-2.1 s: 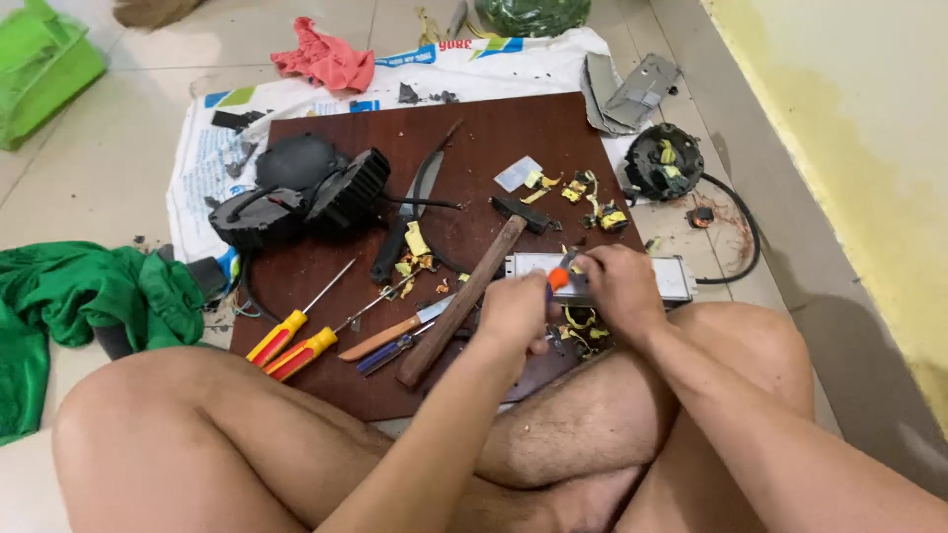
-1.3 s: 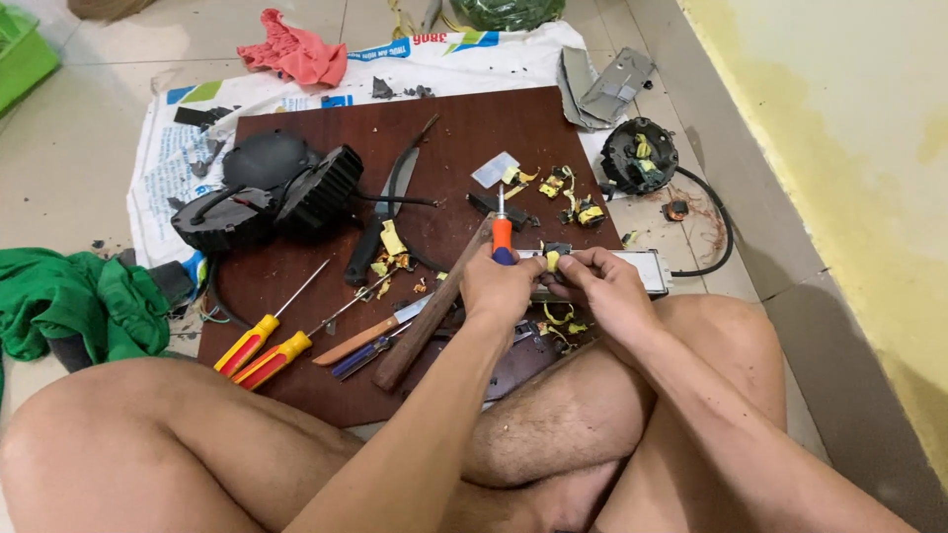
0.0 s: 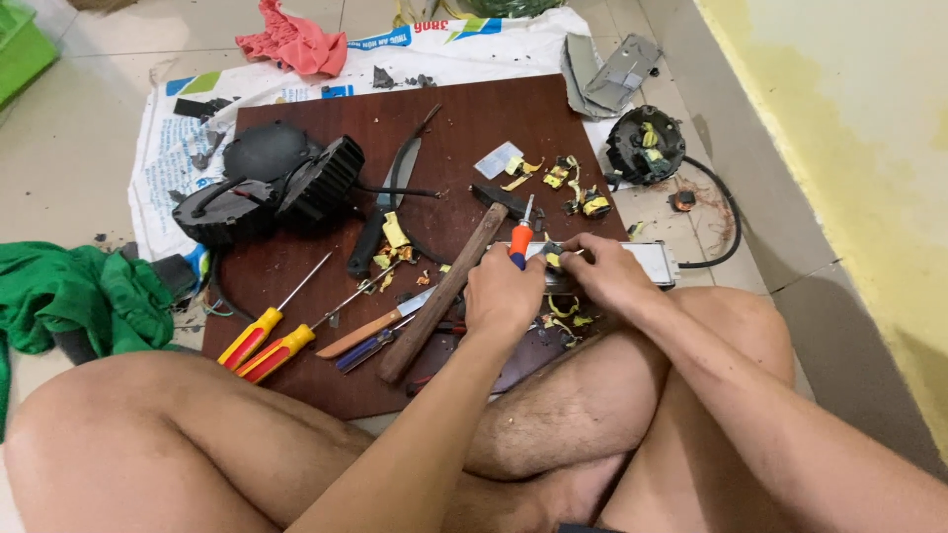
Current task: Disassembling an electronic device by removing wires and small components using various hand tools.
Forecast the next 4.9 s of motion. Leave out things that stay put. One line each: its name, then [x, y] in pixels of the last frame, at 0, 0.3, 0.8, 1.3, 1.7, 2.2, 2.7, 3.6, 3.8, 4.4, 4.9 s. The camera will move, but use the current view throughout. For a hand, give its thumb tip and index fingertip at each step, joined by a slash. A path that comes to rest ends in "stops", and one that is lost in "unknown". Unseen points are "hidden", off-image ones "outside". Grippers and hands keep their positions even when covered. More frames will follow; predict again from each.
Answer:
orange and blue screwdriver: [520, 240] [527, 265] [528, 268] [529, 272] hidden hidden hidden [521, 280] [519, 280] [512, 280] [505, 281]
left hand: [537, 261]/[516, 260] [529, 279]/[509, 272] [525, 275]/[521, 280] [518, 279]/[519, 281] [561, 290]/[556, 280] [517, 299]/[520, 292] [522, 270]/[523, 274] [512, 291]/[509, 278] [521, 303]/[520, 278] [543, 260]/[546, 264] [509, 291]/[499, 278]
right hand: [560, 258]/[557, 252] [565, 244]/[569, 237] [555, 272]/[550, 245] [552, 279]/[542, 247] [557, 268]/[537, 268] [549, 277]/[547, 247] [555, 277]/[546, 246] [547, 284]/[539, 252] [541, 288]/[535, 254] [554, 280]/[539, 261] [541, 280]/[537, 244]

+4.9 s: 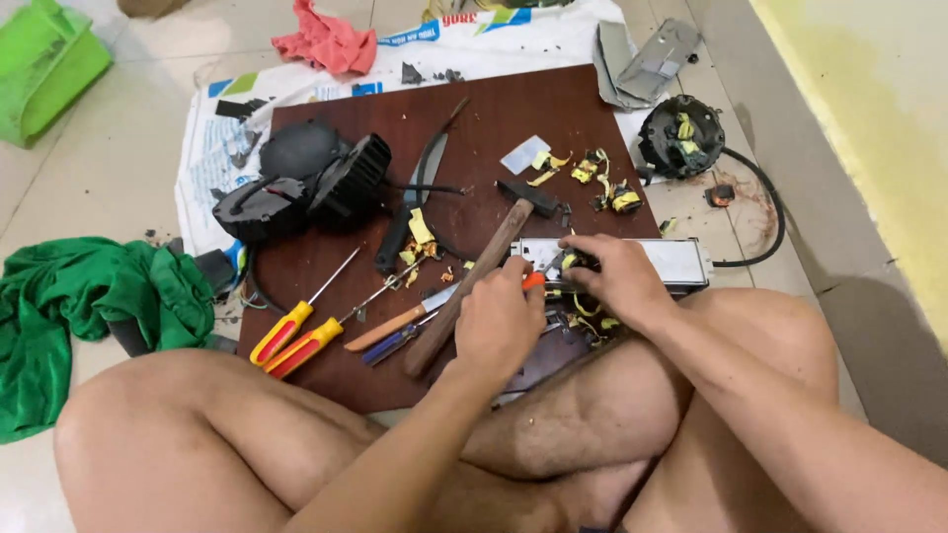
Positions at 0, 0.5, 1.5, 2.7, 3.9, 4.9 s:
orange and blue screwdriver: [532, 281] hidden hidden [493, 219] [547, 247] hidden
small yellow and black transformer: [569, 262] [575, 259] hidden [601, 264] [586, 267] [597, 254]
left hand: [535, 291]/[525, 279] [541, 281]/[544, 275] [578, 270]/[580, 257] [526, 246]/[510, 249] [555, 264]/[533, 272] [587, 273]/[571, 289]
right hand: [569, 279]/[564, 243] [570, 271]/[570, 241] [582, 280]/[572, 244] [605, 251]/[596, 236] [586, 271]/[591, 267] [600, 259]/[601, 263]

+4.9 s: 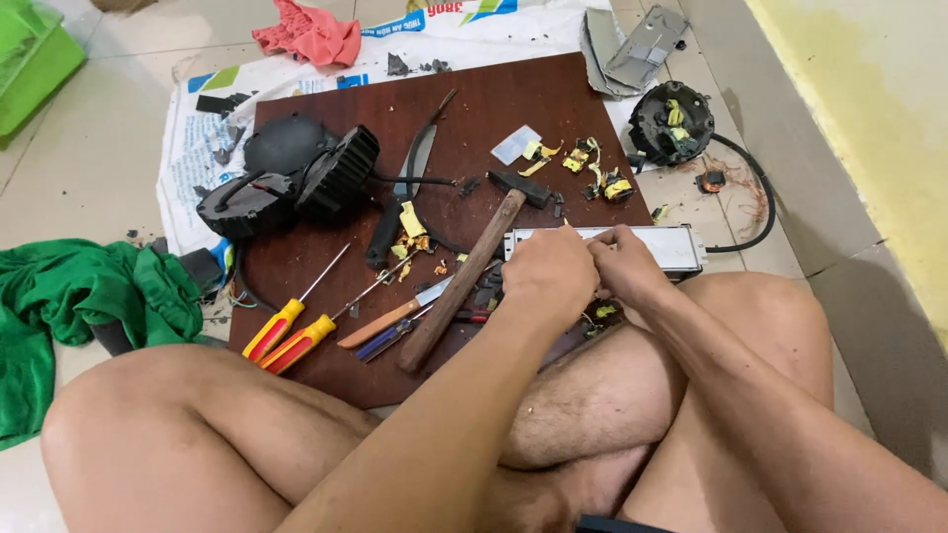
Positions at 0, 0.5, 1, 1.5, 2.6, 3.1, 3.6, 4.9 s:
small yellow and black transformer: [587, 240] [592, 234] [572, 248] [571, 254] [567, 259] [574, 256] [567, 250] [574, 246]
left hand: [578, 259]/[562, 276] [528, 270]/[522, 269] [543, 278]/[535, 278] [549, 269]/[539, 266] [535, 270]/[534, 265] [548, 277]/[551, 275] [533, 265]/[526, 271] [539, 264]/[545, 269]
right hand: [590, 246]/[591, 250] [583, 232]/[591, 231] [584, 264]/[579, 249] [572, 264]/[586, 248] [565, 278]/[569, 249] [567, 270]/[561, 248] [569, 264]/[568, 245] [568, 264]/[567, 243]

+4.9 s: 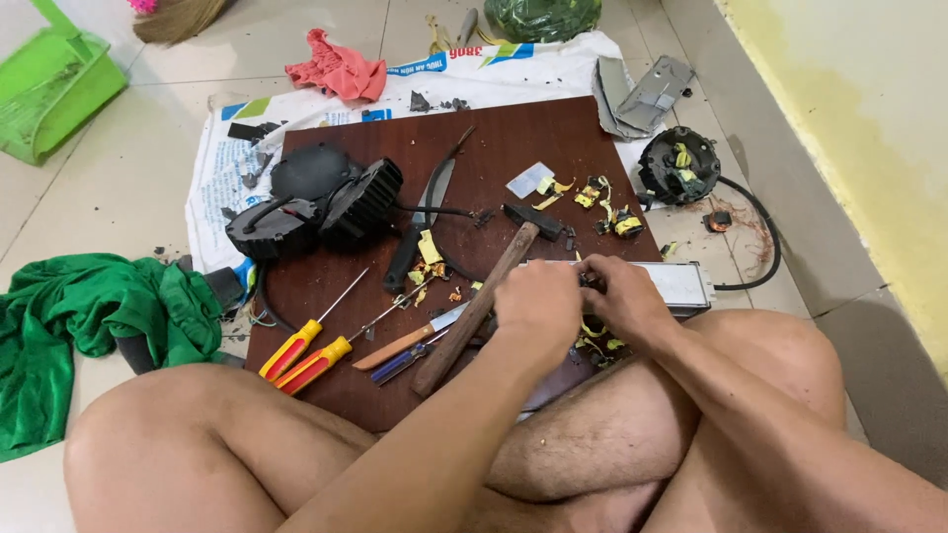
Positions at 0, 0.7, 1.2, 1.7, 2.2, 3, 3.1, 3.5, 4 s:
orange and blue screwdriver: hidden hidden hidden [537, 277] [531, 318] [554, 346] stops
small yellow and black transformer: [588, 277] [582, 278] [577, 279] [574, 278] [595, 247] [592, 256] [591, 265] [590, 274] [603, 270]
wooden-handled hammer: [481, 303] [481, 303] [481, 303] [481, 303] [479, 299] [455, 271] [456, 270] [458, 279] [458, 279]
red and black pliers: hidden hidden [542, 347] [542, 347] [542, 347] [542, 347] [542, 347] [542, 347] [508, 368]
left hand: [555, 293]/[560, 298] [551, 295]/[553, 299] [541, 289]/[531, 289] [532, 286]/[526, 281] [529, 327]/[509, 320] [447, 295]/[430, 278] [464, 298]/[445, 285] [468, 371]/[452, 342] [488, 410]/[478, 347]
right hand: [581, 294]/[580, 273] [584, 305]/[577, 282] [591, 291]/[591, 264] [586, 287]/[591, 273] [611, 254]/[601, 252] [609, 261]/[590, 266] [605, 264]/[587, 275] [591, 259]/[619, 256] [613, 262]/[612, 268]

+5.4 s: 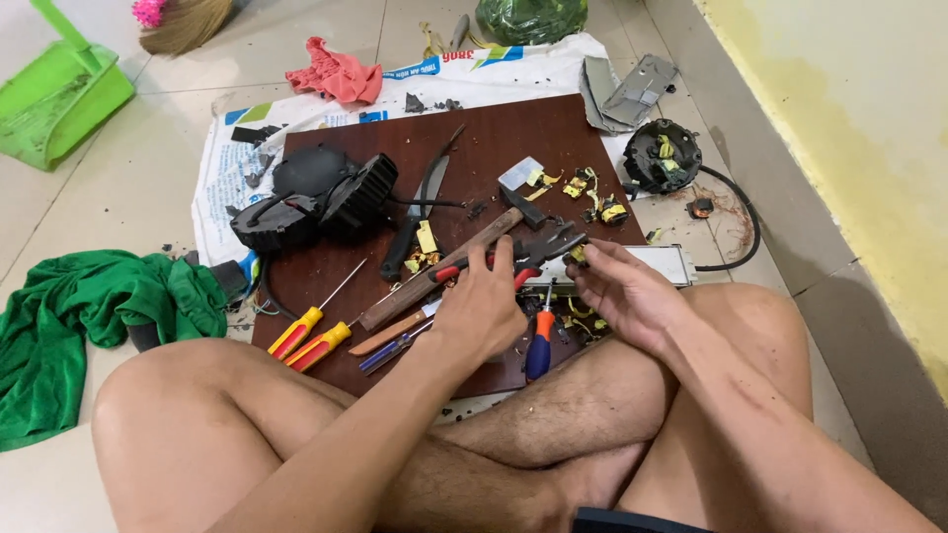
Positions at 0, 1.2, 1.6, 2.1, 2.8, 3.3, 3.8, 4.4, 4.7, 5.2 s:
small yellow and black transformer: [578, 253] [589, 240] [586, 245] [589, 238] [607, 249] [596, 251] [601, 246] [607, 247] [613, 239] [608, 245]
red and black pliers: [521, 262] [539, 272] [537, 274] [523, 270] [536, 268] [550, 279] [562, 282] [565, 280] [554, 281] [550, 289]
left hand: [503, 300]/[502, 239] [510, 320]/[510, 275] [524, 308]/[511, 288] [518, 317]/[508, 290] [511, 311]/[514, 273] [528, 320]/[529, 290] [548, 332]/[546, 290] [557, 330]/[560, 309] [548, 331]/[544, 293] [539, 337]/[542, 304]
right hand: [593, 245]/[590, 243] [596, 242]/[585, 240] [592, 243]/[578, 248] [605, 245]/[582, 269] [622, 238]/[589, 263] [613, 242]/[594, 262] [612, 239]/[591, 259] [626, 241]/[595, 255] [619, 247]/[592, 243] [596, 258]/[604, 233]

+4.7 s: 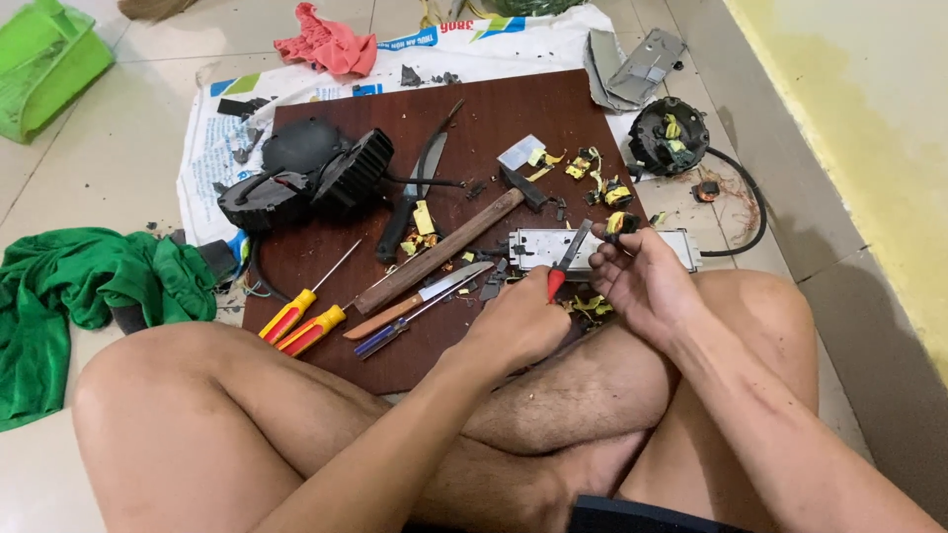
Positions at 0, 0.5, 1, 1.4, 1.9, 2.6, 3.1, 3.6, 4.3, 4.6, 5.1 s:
small yellow and black transformer: [621, 227] [615, 233] [597, 245] [585, 244] [601, 235] [594, 234] [590, 240] [602, 233] [580, 240] [579, 248] [586, 254]
red and black pliers: [560, 269] [556, 278] [560, 276] [552, 277] [550, 263] [539, 257] [548, 261] [519, 260] [449, 306] stops
left hand: [552, 321]/[548, 281] [543, 327]/[545, 292] [547, 329]/[545, 284] [543, 326]/[538, 283] [530, 306]/[533, 251] [529, 302]/[529, 253] [523, 306]/[529, 259] [515, 297]/[506, 265] [582, 247]/[573, 238] [545, 239]/[550, 238] [573, 260]/[577, 248]
right hand: [627, 235]/[598, 231] [602, 246]/[611, 220] [578, 257]/[585, 224] [594, 235]/[583, 248] [620, 225]/[609, 242] [610, 227]/[601, 237] [601, 237]/[593, 241] [628, 219]/[604, 236] [603, 245]/[586, 234] [599, 245]/[585, 235] [603, 254]/[574, 222]

